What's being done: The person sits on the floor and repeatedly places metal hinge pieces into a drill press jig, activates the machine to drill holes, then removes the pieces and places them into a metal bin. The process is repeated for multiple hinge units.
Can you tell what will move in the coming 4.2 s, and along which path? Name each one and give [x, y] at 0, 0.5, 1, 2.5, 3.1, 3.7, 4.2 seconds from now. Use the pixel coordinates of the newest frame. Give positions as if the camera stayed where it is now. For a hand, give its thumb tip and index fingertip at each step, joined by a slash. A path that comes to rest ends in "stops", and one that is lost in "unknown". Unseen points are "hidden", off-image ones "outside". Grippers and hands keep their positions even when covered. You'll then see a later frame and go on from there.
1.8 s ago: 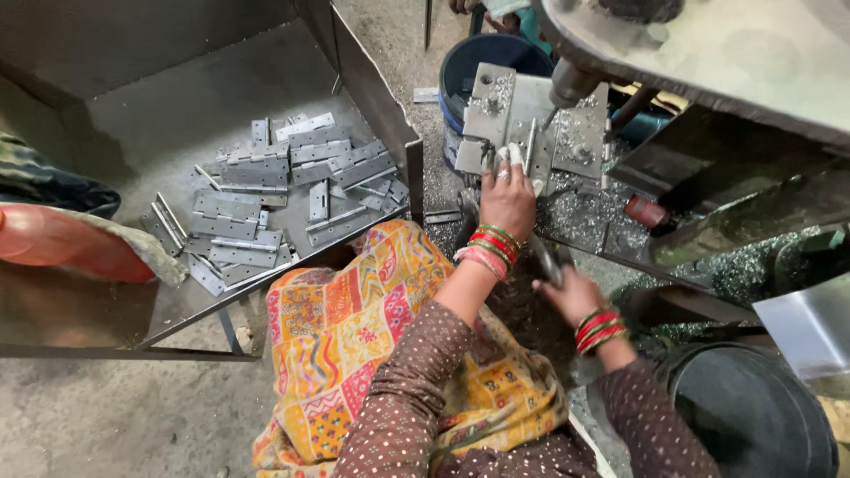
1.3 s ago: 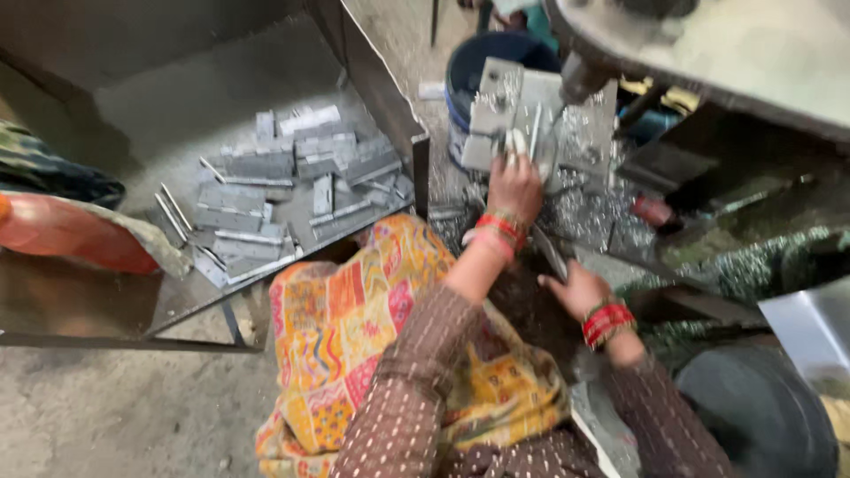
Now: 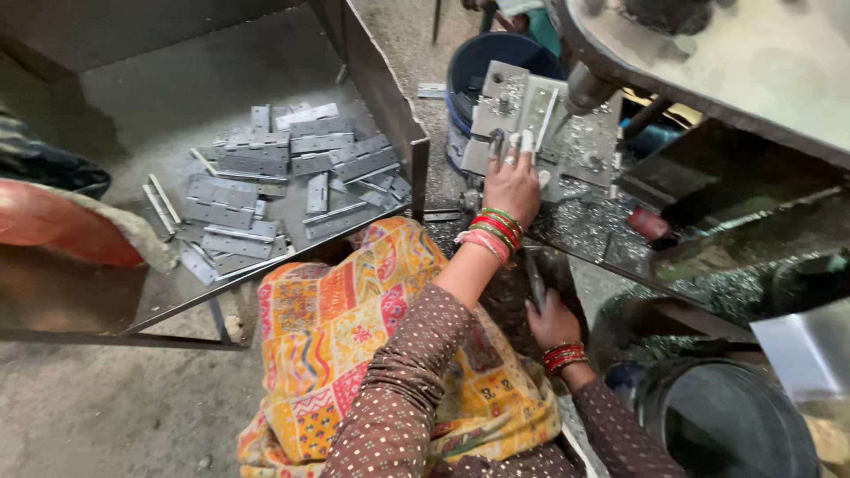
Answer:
steel drill press lever handle: [535, 281] [541, 281] [591, 264] [562, 266] [553, 273] [552, 272] [548, 280]
steel butt hinge: [545, 119] [551, 103] [561, 104] [561, 104] [555, 100] [560, 88] hidden
steel butt hinge: [220, 203] [220, 203] [220, 203] [449, 139] [544, 162] [547, 151] [546, 136]
left hand: [533, 176]/[528, 164] [534, 163]/[531, 160] [311, 209]/[279, 204] [414, 140]/[405, 122] [532, 206]/[528, 187] [531, 194]/[529, 175] [537, 178]/[534, 165]
right hand: [522, 299]/[544, 296] [526, 298]/[548, 296] [573, 286]/[596, 283] [551, 288]/[577, 287] [539, 294]/[566, 293] [541, 298]/[568, 287] [532, 301]/[563, 295]

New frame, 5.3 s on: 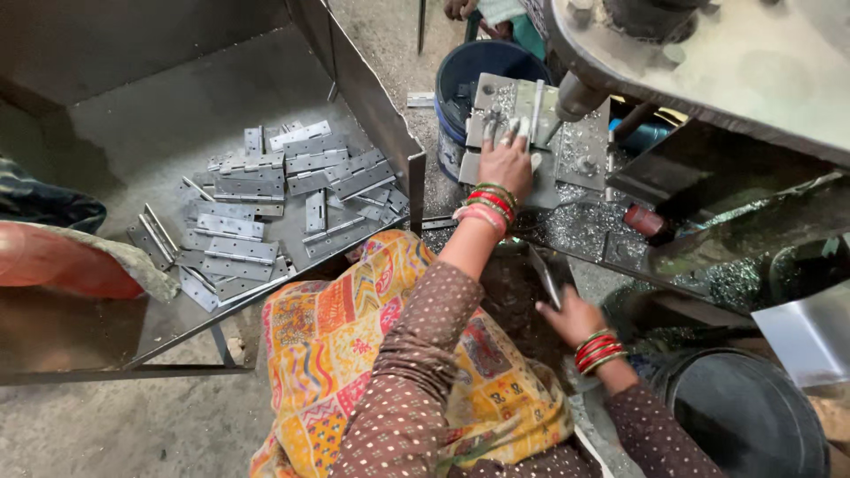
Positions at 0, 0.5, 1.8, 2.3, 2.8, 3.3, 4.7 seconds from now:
steel drill press lever handle: [547, 281] [545, 276] [541, 283] [537, 285] [538, 285] [546, 283] [579, 272]
steel butt hinge: [535, 113] [546, 205] [532, 156] [528, 140] [538, 126] [539, 107] [538, 106]
steel butt hinge: [240, 256] [240, 256] [240, 256] [240, 256] [240, 256] [240, 256] [269, 233]
left hand: [523, 161]/[524, 156] [538, 217]/[537, 209] [528, 191]/[521, 175] [523, 192]/[517, 179] [530, 183]/[526, 169] [528, 188]/[527, 185] [289, 227]/[284, 207]
right hand: [536, 304]/[562, 298] [556, 282]/[574, 270] [529, 306]/[557, 288] [526, 305]/[551, 294] [528, 305]/[552, 289] [526, 300]/[548, 294] [564, 288]/[586, 282]

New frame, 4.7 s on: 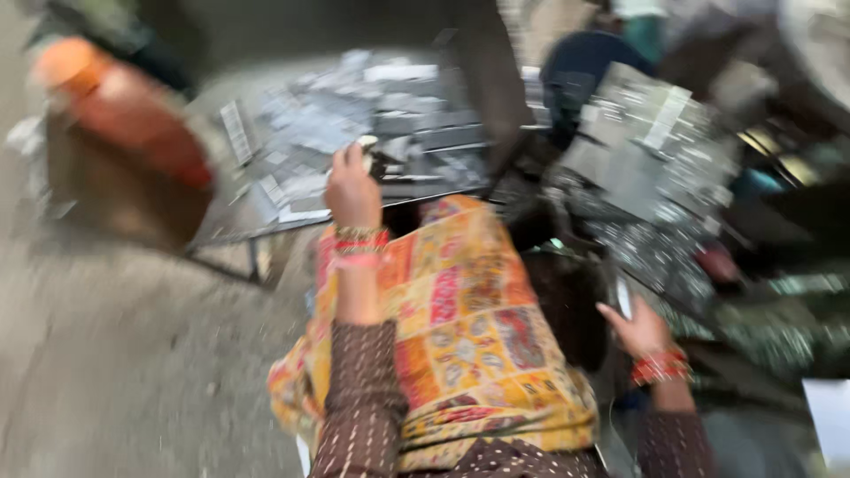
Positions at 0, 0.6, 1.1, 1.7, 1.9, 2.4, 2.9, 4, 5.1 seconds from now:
steel drill press lever handle: [622, 295] [588, 280] [591, 288] [586, 290] [586, 292] [584, 286] [587, 285] stops
steel butt hinge: [665, 117] [665, 117] [661, 107] [660, 106] [663, 97] hidden hidden hidden hidden
steel butt hinge: [348, 162] [635, 175] [636, 169] [633, 169] [636, 154] [634, 153] [644, 141] [632, 165] [621, 167]
left hand: [364, 162]/[365, 141] [601, 224]/[620, 202] [605, 209]/[604, 194] [600, 211]/[598, 195] [611, 194]/[605, 178] [601, 196]/[598, 181] [603, 188]/[602, 180] [588, 217]/[589, 208] [591, 194]/[591, 165]
right hand: [601, 306]/[624, 307] [573, 303]/[599, 302] [577, 309]/[602, 308] [570, 309]/[598, 305] [571, 310]/[595, 307] [566, 307]/[591, 307] [568, 308]/[591, 308] [591, 292]/[616, 288] [602, 292]/[616, 288]

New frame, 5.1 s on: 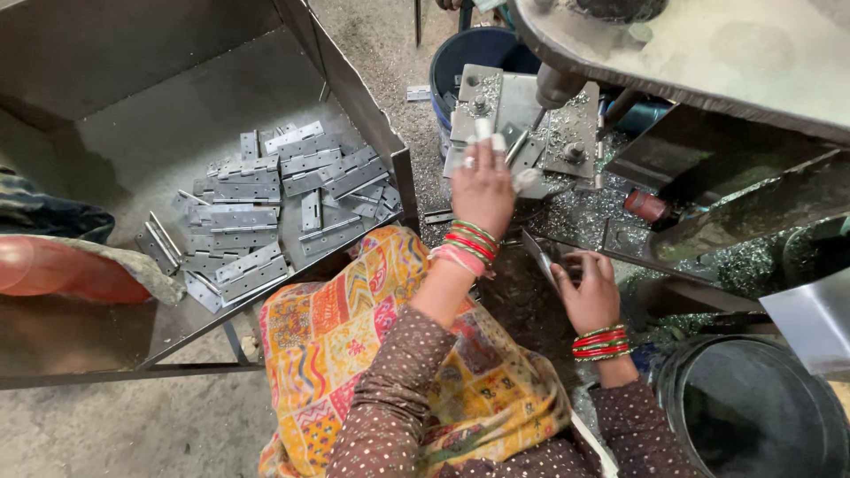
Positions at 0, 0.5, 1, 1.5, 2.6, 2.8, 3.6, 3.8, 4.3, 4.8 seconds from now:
steel drill press lever handle: [542, 260] [543, 255] [547, 263] [548, 263] [579, 268] [589, 262] [611, 275] [595, 274] [555, 263] [546, 263]
steel butt hinge: [513, 151] [521, 149] [520, 141] [523, 130] [528, 102] [528, 102] [528, 102] [528, 102] [528, 102] [528, 88]
steel butt hinge: [251, 271] [251, 271] [251, 271] [251, 271] [251, 271] [251, 271] [251, 271] [251, 280] [426, 182] [522, 155]
steel butt hinge: [244, 220] [244, 220] [244, 220] [244, 220] [244, 220] [244, 220] [254, 196] [249, 192] stops
left hand: [510, 181]/[501, 154] [527, 185]/[515, 170] [520, 185]/[515, 171] [518, 182]/[515, 167] [464, 199]/[458, 183] [356, 222]/[337, 214] [288, 224]/[280, 217] [301, 228]/[298, 217] [431, 226]/[428, 202] [510, 195]/[508, 174]
right hand: [555, 267]/[568, 258] [552, 277]/[570, 264] [540, 295]/[567, 279] [539, 293]/[568, 281] [562, 281]/[590, 281] [576, 271]/[603, 260] [600, 285]/[624, 272] [583, 285]/[608, 271] [549, 281]/[570, 270] [542, 281]/[562, 264]

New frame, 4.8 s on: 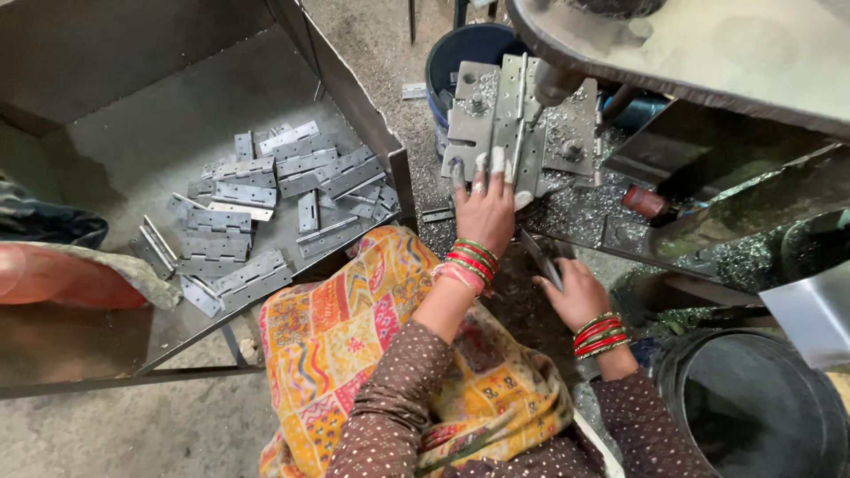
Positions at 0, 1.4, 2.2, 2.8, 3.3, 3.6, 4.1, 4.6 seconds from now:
steel drill press lever handle: [542, 260] [536, 276] [547, 258] stops
steel butt hinge: [517, 154] [517, 130] [522, 110] [523, 108] [522, 194] [486, 148] [513, 151] [513, 149]
left hand: [505, 194]/[503, 173] [518, 173]/[510, 162] [513, 161]/[512, 156] [519, 159]/[513, 151] [538, 200]/[531, 191] [523, 171]/[522, 156] [512, 191]/[506, 164] [519, 188]/[510, 174]
right hand: [538, 279]/[558, 262] [529, 293]/[552, 282] [537, 287]/[565, 277] [543, 274]/[568, 269] [555, 257]/[571, 250] [553, 258]/[570, 249] [555, 265]/[569, 257] [551, 275]/[571, 265]

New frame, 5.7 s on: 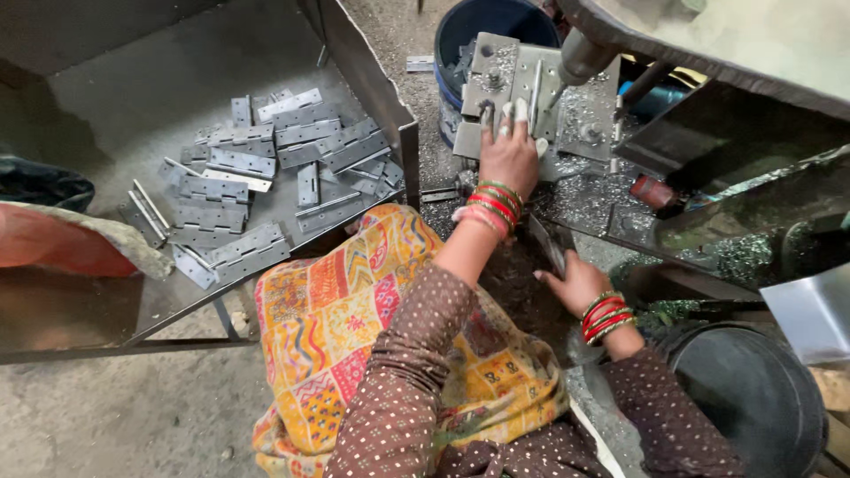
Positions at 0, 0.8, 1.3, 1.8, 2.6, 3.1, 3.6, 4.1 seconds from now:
steel drill press lever handle: [549, 248] [537, 259] [543, 260] [584, 242] [577, 240] [544, 242] [544, 245] [542, 260]
steel butt hinge: [535, 93] [539, 88] [545, 70] [532, 86] [532, 86] [532, 86] [532, 86] [541, 54]
steel butt hinge: [248, 252] [248, 252] [248, 252] [238, 257] [244, 246] [420, 160] [533, 143] [535, 121]
left hand: [529, 148]/[523, 135] [526, 156]/[524, 144] [529, 143]/[527, 137] [318, 220]/[305, 211] [276, 225]/[275, 218] [412, 136]/[387, 109] [541, 184]/[517, 148] [529, 164]/[523, 141]
right hand: [539, 276]/[565, 269] [525, 278]/[548, 273] [529, 277]/[552, 272] [568, 262]/[597, 263] [560, 256]/[587, 257] [535, 268]/[561, 265] [532, 271]/[562, 261] [533, 279]/[556, 274]

